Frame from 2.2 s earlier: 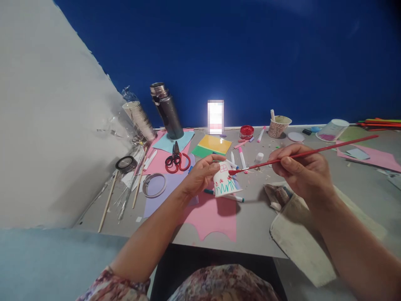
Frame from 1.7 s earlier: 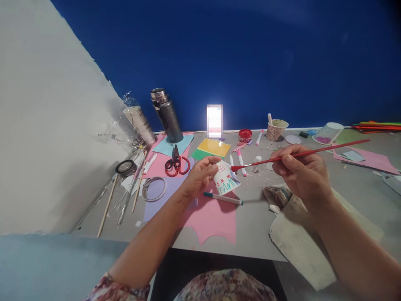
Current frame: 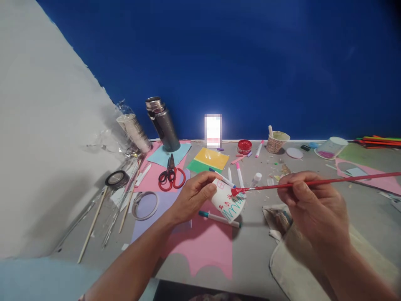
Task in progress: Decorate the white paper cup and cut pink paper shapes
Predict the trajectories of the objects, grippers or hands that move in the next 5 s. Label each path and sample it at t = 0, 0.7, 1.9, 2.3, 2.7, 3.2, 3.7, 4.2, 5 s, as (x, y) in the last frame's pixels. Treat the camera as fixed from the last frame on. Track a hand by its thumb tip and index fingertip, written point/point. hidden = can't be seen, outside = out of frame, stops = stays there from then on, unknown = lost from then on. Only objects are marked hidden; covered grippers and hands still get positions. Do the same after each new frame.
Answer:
decorated white paper cup: (228, 200) (225, 202) (227, 207) (227, 207) (226, 208) (224, 214) (225, 214) (225, 214) (227, 199)
long red paintbrush: (315, 182) (309, 185) (311, 185) (311, 186) (314, 185) (310, 187) (314, 187) (313, 187) (320, 174)
left hand: (217, 182)/(223, 181) (216, 184)/(221, 183) (219, 190)/(225, 187) (220, 191)/(225, 186) (219, 189)/(223, 188) (221, 190)/(220, 195) (221, 191)/(220, 196) (221, 192)/(220, 195) (217, 188)/(219, 179)
right hand: (295, 180)/(291, 184) (291, 186)/(289, 186) (288, 187)/(286, 187) (289, 186)/(287, 187) (296, 183)/(293, 185) (285, 190)/(284, 190) (288, 190)/(287, 190) (287, 189)/(285, 190) (311, 169)/(309, 172)

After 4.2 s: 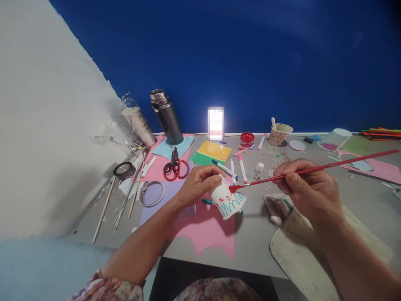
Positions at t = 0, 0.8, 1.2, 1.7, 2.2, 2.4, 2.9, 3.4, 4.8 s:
decorated white paper cup: (228, 198) (230, 184) (211, 156) (198, 164) (188, 174) (207, 175) (207, 171) (191, 153) (224, 184)
long red paintbrush: (313, 170) (321, 159) (341, 163) (355, 144) (280, 162) (287, 167) (290, 158) (369, 127) (277, 109)
left hand: (224, 177)/(223, 182) (220, 174)/(223, 167) (191, 145)/(202, 150) (179, 165)/(192, 164) (190, 176)/(201, 184) (193, 172)/(202, 178) (199, 188)/(187, 168) (184, 160)/(178, 137) (211, 186)/(226, 175)
right hand: (287, 173)/(286, 174) (312, 154)/(310, 157) (322, 152)/(304, 155) (319, 126)/(300, 131) (232, 145)/(229, 146) (239, 148)/(235, 148) (249, 140)/(244, 139) (295, 106)/(280, 113) (263, 116)/(264, 121)

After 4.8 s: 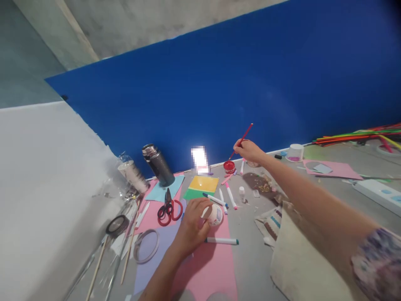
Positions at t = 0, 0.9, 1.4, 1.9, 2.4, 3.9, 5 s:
decorated white paper cup: (214, 215) (214, 214) (214, 214) (214, 214) (214, 214) (213, 217) (204, 180)
long red paintbrush: (241, 141) (225, 144) stops
white marker with teal cap: (222, 241) (222, 241) (220, 241) (220, 241) hidden hidden (238, 210)
lavender paper sheet: (158, 253) (158, 253) (158, 253) (158, 253) (158, 253) (158, 253) (170, 238)
left hand: (203, 220)/(213, 206) (193, 209)/(191, 198) (186, 236)/(190, 238) (188, 232)/(191, 233) (205, 243)/(206, 234) (187, 263)/(186, 252) (156, 258)/(172, 245)
right hand: (234, 148)/(236, 152) (228, 148)/(231, 152) (227, 237)/(239, 243) (233, 249)/(236, 247) unknown

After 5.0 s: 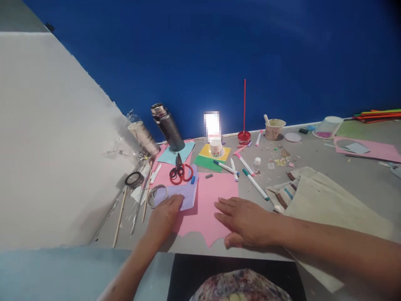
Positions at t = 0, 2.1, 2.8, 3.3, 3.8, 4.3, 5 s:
pink paper sheet with scalloped edge: (209, 207) (187, 180) (224, 225) (235, 211) (231, 214) stops
lavender paper sheet: (180, 195) (172, 203) stops
thin white tape ring: (158, 196) (158, 196) (158, 196) (158, 196) (158, 196) (158, 196) (160, 187)
left hand: (168, 208)/(182, 200) (147, 192)/(146, 198) (193, 177)/(191, 175) (230, 209)/(223, 180) (237, 235)/(234, 194) (242, 236)/(238, 195) (164, 196)/(165, 199)
right hand: (223, 253)/(216, 219) (242, 180)/(233, 175) (252, 210)/(252, 211) (252, 181)/(252, 183) (251, 178)/(253, 180) (243, 210)/(228, 195) (240, 213)/(226, 197)

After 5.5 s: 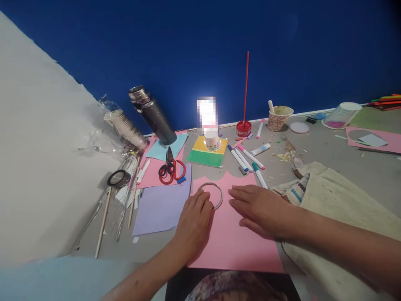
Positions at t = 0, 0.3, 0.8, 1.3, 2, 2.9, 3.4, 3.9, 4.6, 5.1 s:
left hand: (206, 209)/(213, 211) (206, 204)/(212, 206) (200, 209)/(206, 206) (212, 230)/(215, 218) (216, 231)/(215, 218) (216, 227)/(214, 208) (211, 229)/(213, 205) (210, 223)/(215, 202) (206, 222)/(213, 204) (205, 220)/(211, 205)
right hand: (240, 222)/(231, 206) (240, 222)/(232, 207) (243, 216)/(232, 207) (243, 212)/(230, 203) (248, 210)/(232, 203) (245, 210)/(236, 205) (241, 208)/(236, 208) (267, 160)/(276, 168) (261, 154)/(264, 159) (260, 161)/(259, 161)

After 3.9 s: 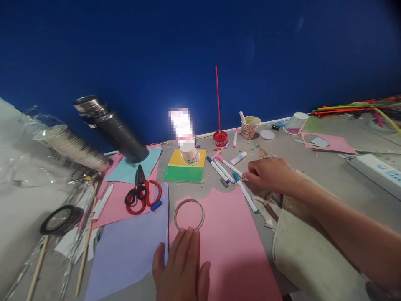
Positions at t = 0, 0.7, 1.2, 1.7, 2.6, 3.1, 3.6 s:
white marker with pink end: (232, 167) (230, 167) (230, 166) (231, 158) (241, 197) (242, 173) (240, 177)
pink marker cap: (221, 158) (219, 158) (218, 159) (217, 154) (221, 215) (144, 234) (149, 240)
left hand: (195, 256)/(198, 229) (190, 255)/(197, 231) (190, 252)/(195, 231) (187, 260)/(196, 235) (217, 223)/(218, 235) (144, 239)/(147, 229) (211, 256)/(201, 234)
right hand: (246, 170)/(255, 176) (240, 165)/(244, 168) (240, 172)/(239, 170) (243, 163)/(242, 170) (237, 203)/(232, 205) (238, 170)/(239, 173) (232, 179)/(240, 184)

